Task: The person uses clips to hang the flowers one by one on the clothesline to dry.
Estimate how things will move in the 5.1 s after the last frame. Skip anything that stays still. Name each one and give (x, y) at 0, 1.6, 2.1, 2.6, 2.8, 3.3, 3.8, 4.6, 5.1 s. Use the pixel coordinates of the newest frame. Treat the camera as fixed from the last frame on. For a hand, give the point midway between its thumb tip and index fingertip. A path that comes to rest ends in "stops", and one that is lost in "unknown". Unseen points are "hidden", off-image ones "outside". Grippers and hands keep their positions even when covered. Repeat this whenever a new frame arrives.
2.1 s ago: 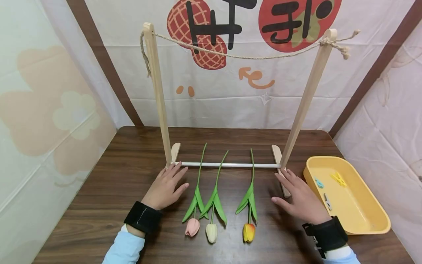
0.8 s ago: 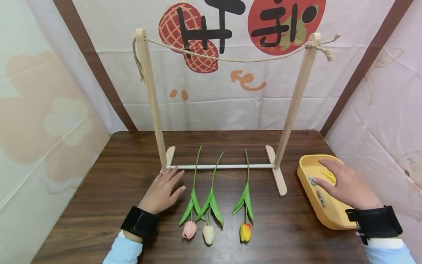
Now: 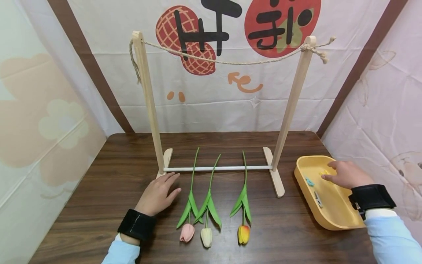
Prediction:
yellow clothespin: (324, 173) hidden hidden hidden hidden hidden (330, 160) (314, 152) (292, 159)

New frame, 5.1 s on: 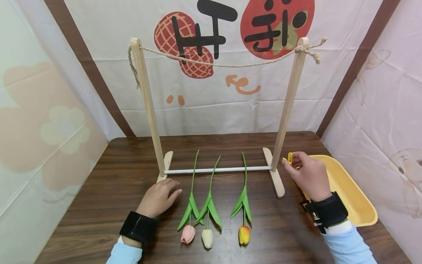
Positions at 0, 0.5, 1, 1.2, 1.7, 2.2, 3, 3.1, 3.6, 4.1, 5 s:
yellow clothespin: (289, 158) (278, 168) (276, 174) (276, 174) (274, 174) (274, 175) (278, 175) stops
left hand: (172, 187) (172, 187) (173, 187) (174, 186) (176, 185) (185, 179) (216, 175) (220, 174) (238, 172) (241, 171) (237, 177)
right hand: (279, 161) (268, 170) (266, 175) (267, 176) (267, 174) (267, 174) (270, 174) stops

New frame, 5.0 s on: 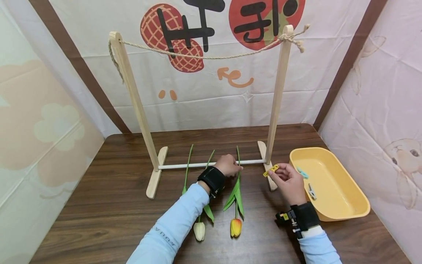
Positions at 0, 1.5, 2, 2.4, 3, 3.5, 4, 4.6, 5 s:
orange-yellow tulip: (237, 188) (237, 187) (238, 183) (244, 175) (247, 166) (247, 153) (247, 142) (246, 132) (246, 125)
left hand: (230, 171) (232, 172) (234, 169) (240, 160) (246, 148) (247, 137) (246, 128) (244, 115) (243, 110)

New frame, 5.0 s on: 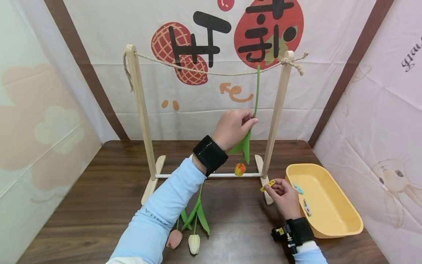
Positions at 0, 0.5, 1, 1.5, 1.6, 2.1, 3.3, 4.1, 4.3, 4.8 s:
yellow clothespin: (268, 186) (268, 187) (266, 184) (270, 177) (271, 174) (278, 155) (275, 71) (264, 59) stops
right hand: (259, 185) (259, 185) (257, 183) (261, 177) (263, 174) (270, 156) (267, 72) (257, 54) stops

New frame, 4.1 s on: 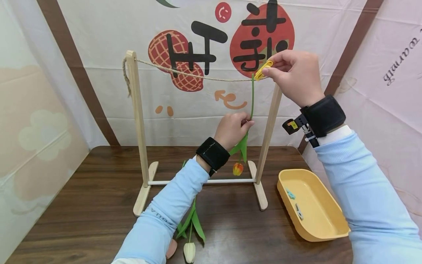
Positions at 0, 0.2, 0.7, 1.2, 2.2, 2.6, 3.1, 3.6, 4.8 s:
right hand: (257, 66) (256, 65) (255, 66) (253, 67) (250, 69) (249, 68) (250, 67) (254, 65) (263, 67)

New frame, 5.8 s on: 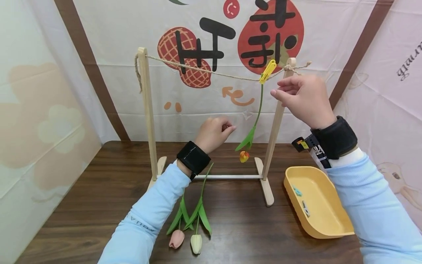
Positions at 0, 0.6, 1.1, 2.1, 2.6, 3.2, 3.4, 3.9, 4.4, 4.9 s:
left hand: (225, 129) (220, 136) (215, 140) (208, 151) (205, 156) (200, 162) (197, 165) (195, 170) (192, 175) (191, 179)
right hand: (265, 89) (259, 109) (255, 122) (251, 141) (253, 148) (252, 157) (252, 160) (250, 166) (249, 171) (247, 174)

